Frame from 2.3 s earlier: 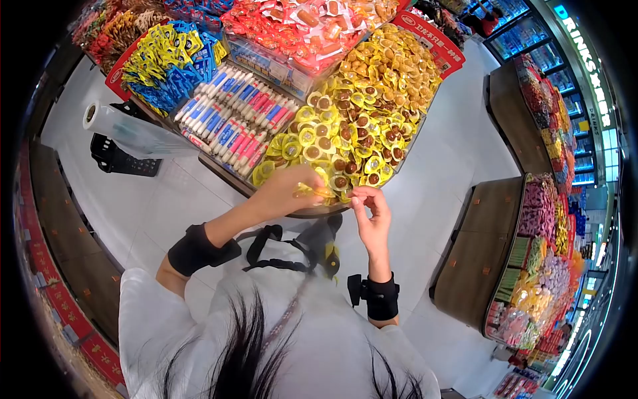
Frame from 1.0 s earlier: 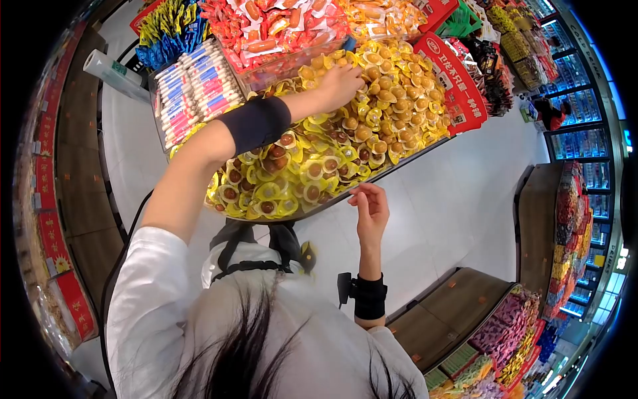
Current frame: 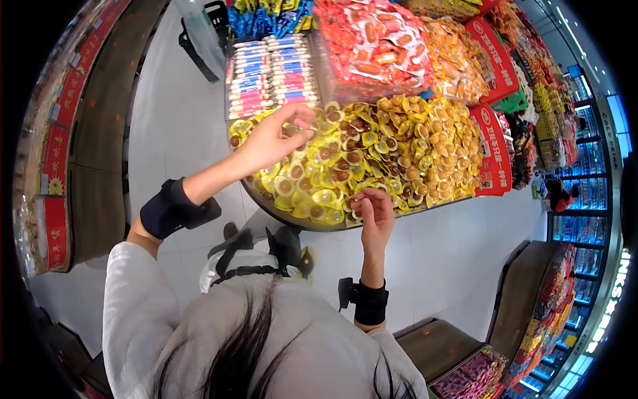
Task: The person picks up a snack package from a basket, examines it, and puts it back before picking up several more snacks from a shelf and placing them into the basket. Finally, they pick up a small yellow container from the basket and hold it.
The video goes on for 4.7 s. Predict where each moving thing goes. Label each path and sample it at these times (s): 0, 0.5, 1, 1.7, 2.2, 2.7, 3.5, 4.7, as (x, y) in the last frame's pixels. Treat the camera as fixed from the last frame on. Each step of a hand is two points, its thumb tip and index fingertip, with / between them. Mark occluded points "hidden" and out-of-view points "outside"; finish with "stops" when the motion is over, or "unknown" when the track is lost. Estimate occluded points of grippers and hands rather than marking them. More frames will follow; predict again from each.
black wheeled shopping basket: (199, 42) (199, 42) (199, 42) (199, 42) (199, 42) (199, 42) (213, 33) (219, 48)
left hand: (307, 135)/(312, 118) (150, 176)/(151, 163) (92, 168)/(93, 160) (91, 91)/(93, 88) (94, 58)/(97, 55) (110, 26)/(112, 26) outside outside
right hand: (365, 200)/(366, 191) (193, 190)/(193, 181) (130, 152)/(132, 149) (132, 55)/(133, 54) (147, 28)/(149, 29) (181, 12)/(185, 15) (194, 14)/(198, 18) (185, 29)/(187, 33)

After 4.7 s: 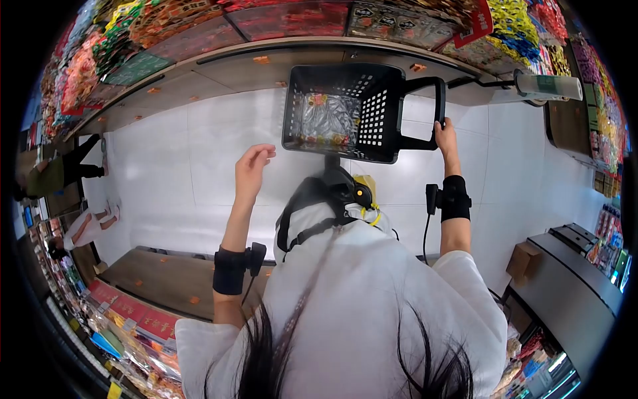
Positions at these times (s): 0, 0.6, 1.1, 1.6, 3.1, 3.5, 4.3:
left hand: (265, 151)/(272, 148) (293, 119)/(298, 115) (286, 114)/(289, 110) (272, 116)/(277, 113) (268, 108)/(271, 106) (271, 112)/(273, 111) (270, 114)/(272, 113)
right hand: (437, 122)/(443, 120) (442, 110)/(447, 104) (382, 117)/(382, 113) (347, 117)/(346, 115) (319, 120)/(320, 119) (309, 134)/(310, 132) (308, 140)/(313, 139)

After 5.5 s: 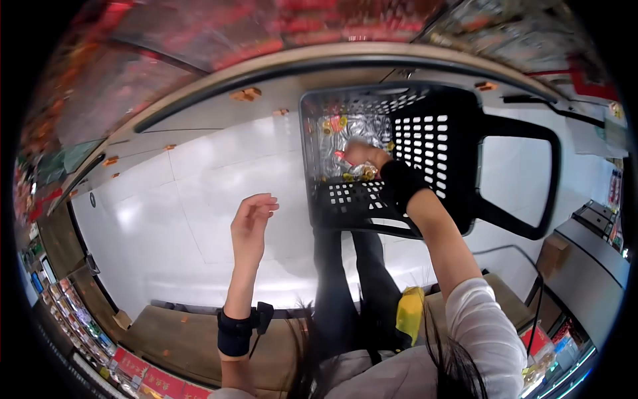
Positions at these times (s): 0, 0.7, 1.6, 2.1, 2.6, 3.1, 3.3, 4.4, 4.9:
sausage snack in red and white wrapper: (342, 156) (368, 356) outside (454, 365) (546, 337) (575, 309) (585, 286) (621, 167) hidden

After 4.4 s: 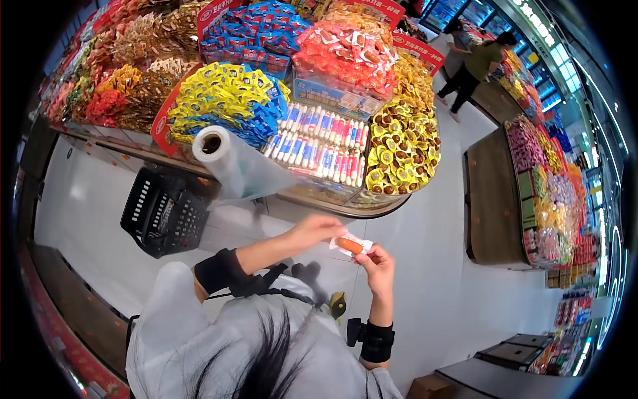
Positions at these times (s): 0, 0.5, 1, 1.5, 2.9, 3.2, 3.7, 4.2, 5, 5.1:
sausage snack in red and white wrapper: (350, 244) (378, 205) (336, 48) (348, 48) (338, 33) hidden hidden hidden hidden hidden
left hand: (342, 232)/(343, 238) (371, 205)/(370, 199) (343, 51)/(337, 46) (349, 49)/(352, 46) (346, 35)/(336, 23) (350, 60)/(337, 45) (355, 181)/(342, 162) (305, 271)/(282, 265) (175, 357)/(158, 355) (168, 359)/(152, 357)
right hand: (357, 255)/(360, 255) (384, 210)/(383, 209) (406, 152)/(400, 149) (394, 137)/(387, 136) (403, 136)/(396, 135) (412, 149)/(405, 147) (420, 190)/(412, 189) (378, 228)/(369, 229) (232, 306)/(229, 306) (220, 311)/(218, 311)

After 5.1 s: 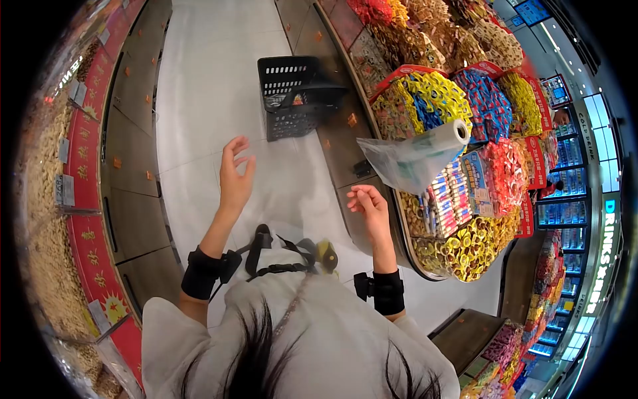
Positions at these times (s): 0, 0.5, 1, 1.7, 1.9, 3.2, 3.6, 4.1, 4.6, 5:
black wheeled shopping basket: (295, 97) (295, 97) (295, 97) (292, 86) (289, 80) (285, 65) (285, 72) (285, 63) (285, 73) (285, 73)
left hand: (253, 158)/(242, 137) (222, 110)/(217, 94) (224, 43)/(222, 33) (212, 5)/outside (221, 2)/outside unknown
right hand: (360, 192)/(354, 189) (313, 124)/(307, 124) (327, 87)/(331, 94) (317, 88)/(323, 91) (310, 74)/(320, 80) (305, 37)/(311, 43) (305, 43)/(310, 49) (307, 18)/(313, 22) (299, 25)/(304, 29) (288, 28)/(289, 30)

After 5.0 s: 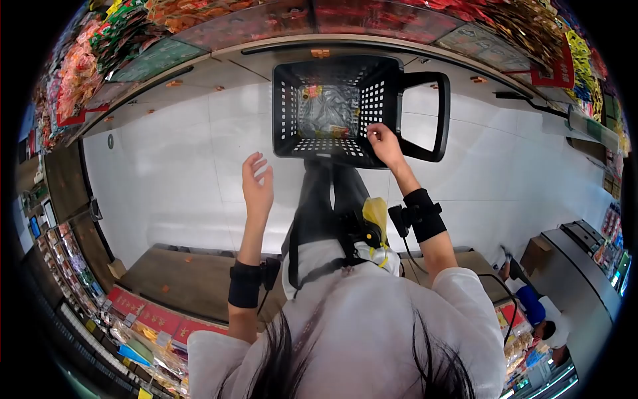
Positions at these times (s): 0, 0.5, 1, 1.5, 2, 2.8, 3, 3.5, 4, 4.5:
sausage snack in red and white wrapper: (312, 91) (312, 91) (312, 91) (326, 93) (331, 89) (313, 104) (305, 99) (319, 113) (325, 114) (352, 139)
left hand: (269, 169)/(258, 154) (257, 141)/(250, 130) (246, 128)/(242, 123) (254, 123)/(252, 118) (255, 122)/(252, 119) (226, 134)/(222, 123) (216, 145)/(208, 126) (175, 252)/(181, 246) (188, 261)/(196, 256) (255, 261)/(268, 252)
right hand: (370, 133)/(369, 129) (323, 125)/(322, 122) (315, 100)/(313, 98) (311, 95)/(309, 88) (311, 89)/(314, 85) (276, 100)/(280, 97) (238, 122)/(235, 108) (210, 261)/(221, 252) (233, 268)/(244, 274) (320, 254)/(324, 254)

